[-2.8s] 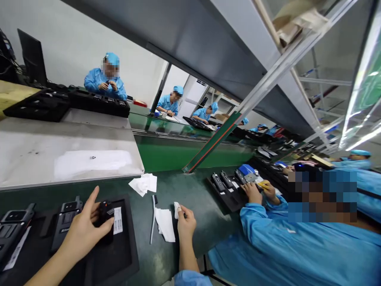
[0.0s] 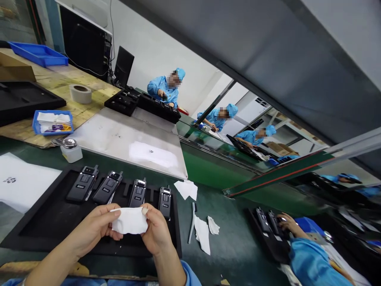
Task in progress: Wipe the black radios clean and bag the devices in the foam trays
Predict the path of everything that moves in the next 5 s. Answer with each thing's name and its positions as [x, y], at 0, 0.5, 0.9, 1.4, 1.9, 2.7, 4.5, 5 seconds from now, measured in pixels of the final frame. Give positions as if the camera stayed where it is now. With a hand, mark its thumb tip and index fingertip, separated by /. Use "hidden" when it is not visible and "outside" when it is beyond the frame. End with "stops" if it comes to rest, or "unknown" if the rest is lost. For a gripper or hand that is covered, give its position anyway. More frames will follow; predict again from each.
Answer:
white cleaning wipe: [130, 221] [118, 215] [110, 220] [111, 221] [114, 227] [124, 213] [87, 168] [62, 147]
left hand: [123, 209]/[123, 219] [104, 200]/[119, 203] [98, 201]/[116, 202] [105, 223]/[115, 202] [108, 232]/[118, 205] [116, 225]/[120, 217] [73, 217]/[80, 203] unknown
right hand: [142, 209]/[142, 212] [122, 218]/[117, 219] [135, 205]/[127, 207] [126, 215]/[121, 212] [126, 211]/[124, 214] [129, 211]/[125, 213] [91, 171]/[84, 169] [70, 146]/[62, 148]

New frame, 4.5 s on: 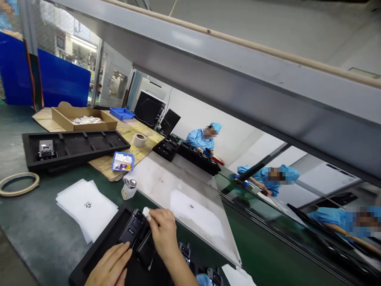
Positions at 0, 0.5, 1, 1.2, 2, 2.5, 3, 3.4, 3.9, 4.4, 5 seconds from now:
white cleaning wipe: [146, 212] [130, 183] [134, 179] [148, 200] [137, 212] [136, 214] [146, 215] [145, 220] [133, 234] [125, 229] [163, 222]
right hand: [149, 216]/[144, 213] [134, 183]/[129, 185] [140, 182]/[136, 182] [150, 200]/[146, 198] [143, 215]/[138, 215] [141, 213]/[137, 214] [151, 214]/[145, 217] [152, 221]/[146, 224] [133, 238]/[129, 233] [129, 237]/[128, 236] [171, 224]/[163, 222]

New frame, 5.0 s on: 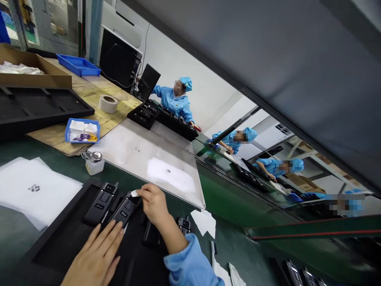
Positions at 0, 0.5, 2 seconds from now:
white cleaning wipe: [135, 193] [127, 197] [118, 210]
right hand: [144, 193]/[134, 193] [136, 199]/[130, 201] [122, 224]/[117, 222]

